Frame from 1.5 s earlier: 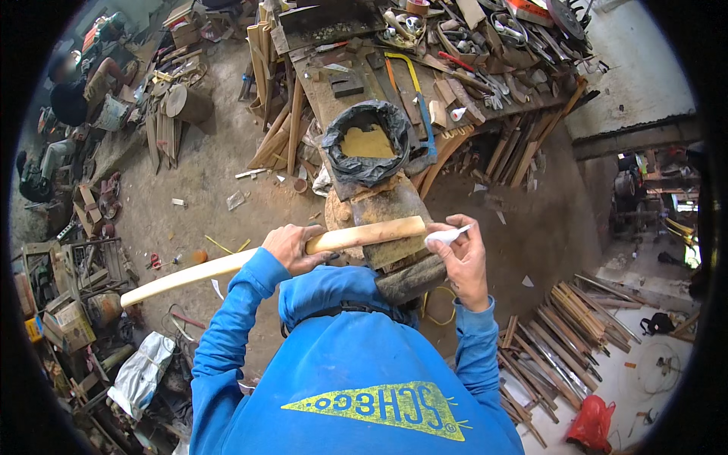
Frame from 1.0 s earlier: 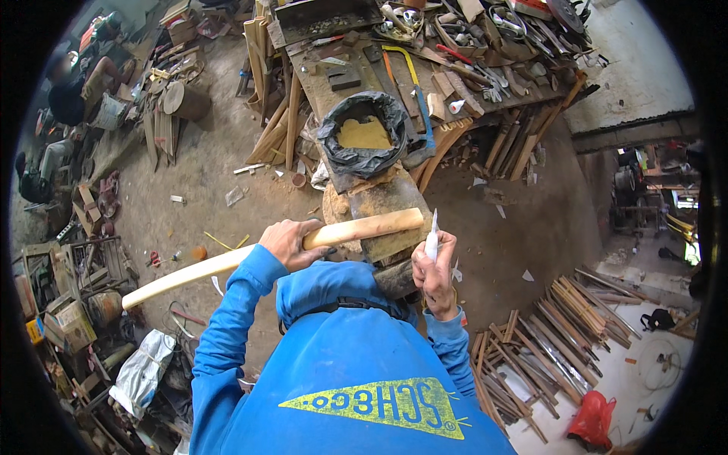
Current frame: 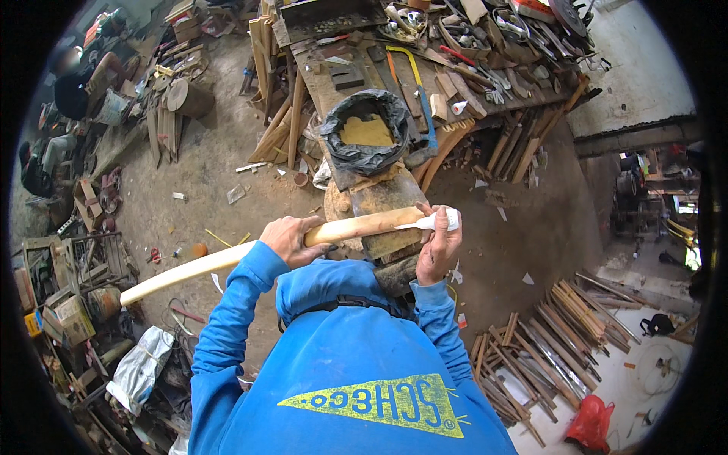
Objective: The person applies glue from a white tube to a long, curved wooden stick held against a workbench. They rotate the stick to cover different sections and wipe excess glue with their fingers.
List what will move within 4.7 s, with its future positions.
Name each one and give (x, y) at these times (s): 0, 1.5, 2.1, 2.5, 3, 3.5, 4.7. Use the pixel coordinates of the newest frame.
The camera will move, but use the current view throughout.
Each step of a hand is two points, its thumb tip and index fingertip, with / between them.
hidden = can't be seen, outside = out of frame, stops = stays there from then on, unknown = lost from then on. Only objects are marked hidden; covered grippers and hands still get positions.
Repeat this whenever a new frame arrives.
long curved wooden stick: (276, 245) (276, 244) (276, 244) (274, 240) (270, 246) (268, 242) (255, 234)
white glue tube: (438, 221) (434, 219) (435, 220) (436, 158) (349, 126) stops
right hand: (446, 210)/(435, 209) (440, 209)/(432, 208) (443, 211)/(435, 209) (443, 159)/(447, 144) (377, 137)/(375, 131) (391, 146)/(398, 140) (397, 240)/(402, 223)

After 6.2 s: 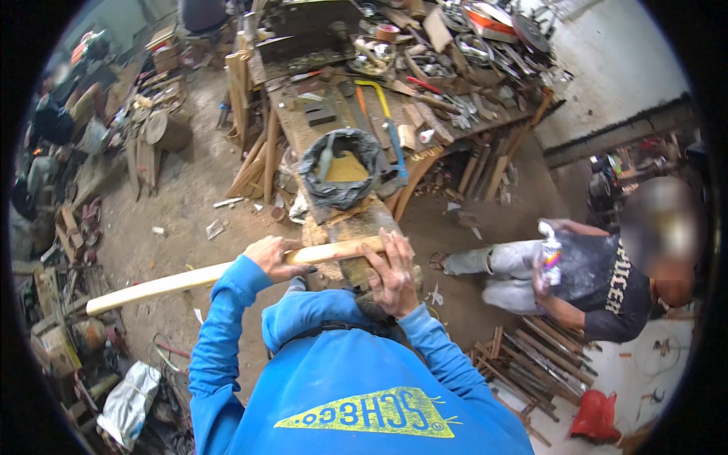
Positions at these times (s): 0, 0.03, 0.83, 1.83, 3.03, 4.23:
long curved wooden stick: (245, 267) (245, 266) (268, 255) (261, 252) (248, 263) (256, 253)
white spray paint can: (552, 262) (552, 262) (552, 262) (552, 262) (555, 276) (511, 237)
left hand: (306, 272)/(298, 248) (306, 272)/(298, 248) (304, 266)/(296, 249) (302, 266)/(291, 252) (296, 269)/(283, 255) (297, 262)/(287, 249)
right hand: (371, 270)/(374, 243) (370, 269)/(373, 243) (358, 270)/(359, 246) (459, 274)/(490, 250) (538, 279)/(541, 259) (503, 237)/(534, 237)

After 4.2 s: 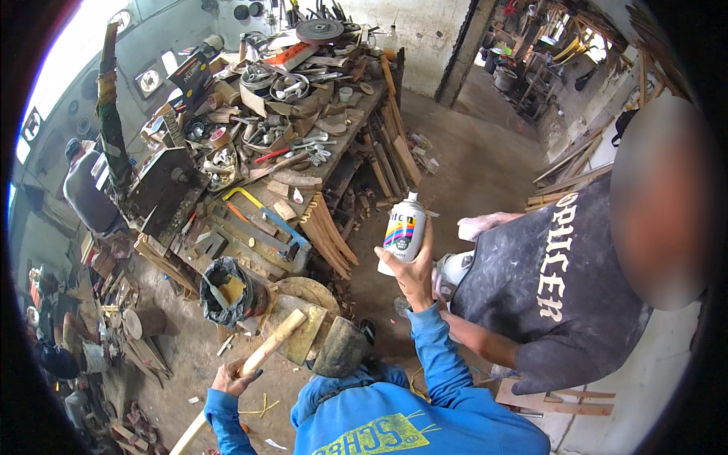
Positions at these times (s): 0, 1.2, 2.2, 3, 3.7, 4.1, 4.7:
long curved wooden stick: (230, 387) (235, 397) (238, 411) (252, 373) (275, 364) (289, 376) (259, 361)
white spray paint can: (403, 235) (457, 232) stops
left hand: (259, 376)/(251, 369) (266, 374)/(261, 370) (275, 384)/(257, 375) (267, 370)/(257, 358) (285, 360)/(285, 341) (285, 348)/(303, 352) (263, 351)/(264, 347)
right hand: (380, 252)/(423, 217) (388, 276)/(390, 273) (298, 368)/(270, 350) (259, 323)/(245, 304) (282, 325)/(265, 313) (433, 256)/(450, 244) (324, 206)/(328, 169)

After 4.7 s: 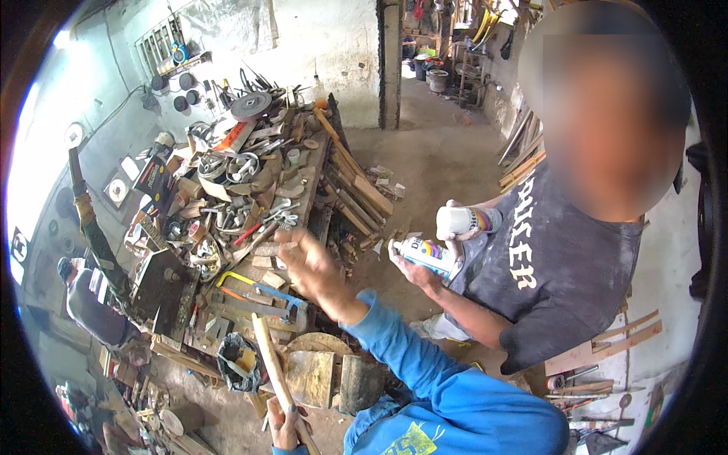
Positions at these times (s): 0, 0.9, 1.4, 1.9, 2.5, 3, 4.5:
long curved wooden stick: (289, 415) (323, 417) (319, 404) (306, 395) (315, 386) (316, 407) (310, 427)
left hand: (289, 404)/(290, 402) (338, 393)/(324, 386) (316, 386)/(317, 379) (305, 368)/(299, 354) (330, 374)/(304, 357) (326, 388)/(317, 377) (338, 427)/(319, 400)
right hand: (285, 265)/(283, 235) (308, 260)/(302, 288) (316, 298)/(284, 313) (315, 300)/(313, 314) (302, 278)/(306, 281) (321, 309)/(312, 292) (344, 326)/(331, 306)

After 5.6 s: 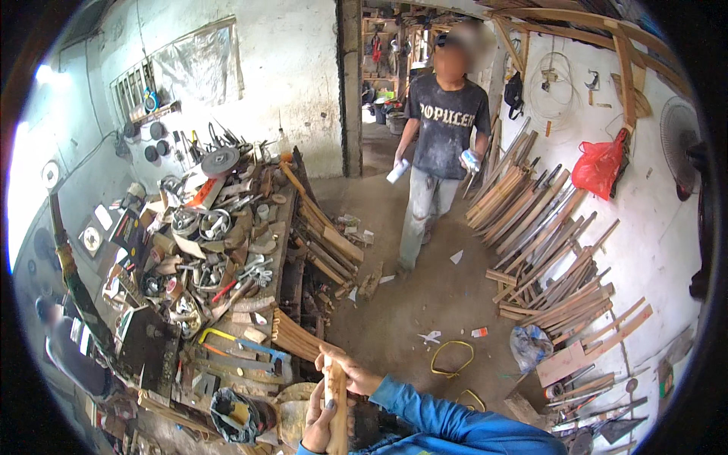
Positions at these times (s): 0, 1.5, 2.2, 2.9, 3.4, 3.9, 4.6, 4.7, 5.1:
long curved wooden stick: (337, 432) outside outside outside outside outside outside outside outside
left hand: (328, 398)/(327, 383) (304, 450)/(296, 453) outside outside outside outside outside outside outside
right hand: (325, 349)/(321, 365) (304, 400)/(299, 388) (305, 410)/(315, 399) (320, 386)/(313, 384) (312, 389)/(309, 378) (331, 373)/(320, 364) (332, 378)/(328, 381) (352, 370)/(346, 378) (386, 393)/(388, 396)

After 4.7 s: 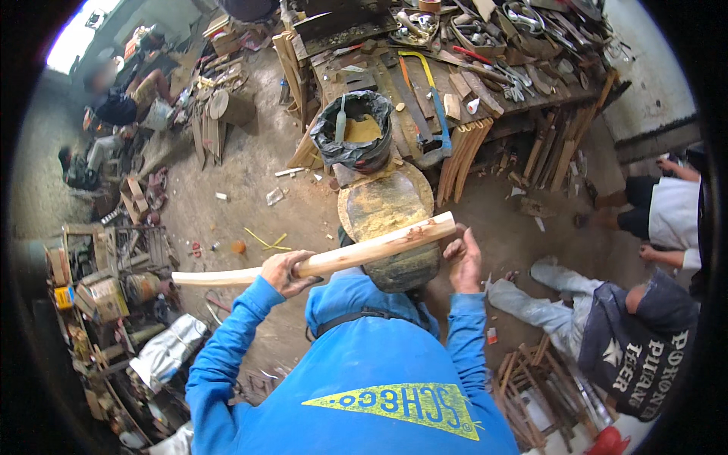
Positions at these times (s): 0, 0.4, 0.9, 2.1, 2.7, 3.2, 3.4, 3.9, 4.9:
long curved wooden stick: (307, 266) (303, 273) (259, 272) (263, 273) (254, 269) (249, 275) (252, 276) (248, 274) (260, 266)
left hand: (318, 283)/(310, 258) (312, 286)/(306, 265) (250, 283)/(248, 260) (280, 270)/(278, 263) (274, 268)/(271, 257) (277, 272)/(272, 262) (278, 273)/(272, 262) (265, 271)/(260, 262) (284, 258)/(283, 260)
right hand: (467, 236)/(454, 231) (434, 268)/(432, 271) (383, 124)/(376, 115) (404, 163)/(403, 163) (389, 233)/(381, 208) (344, 250)/(358, 213) (339, 228)/(356, 200) (406, 218)/(417, 191) (380, 223)/(375, 214)

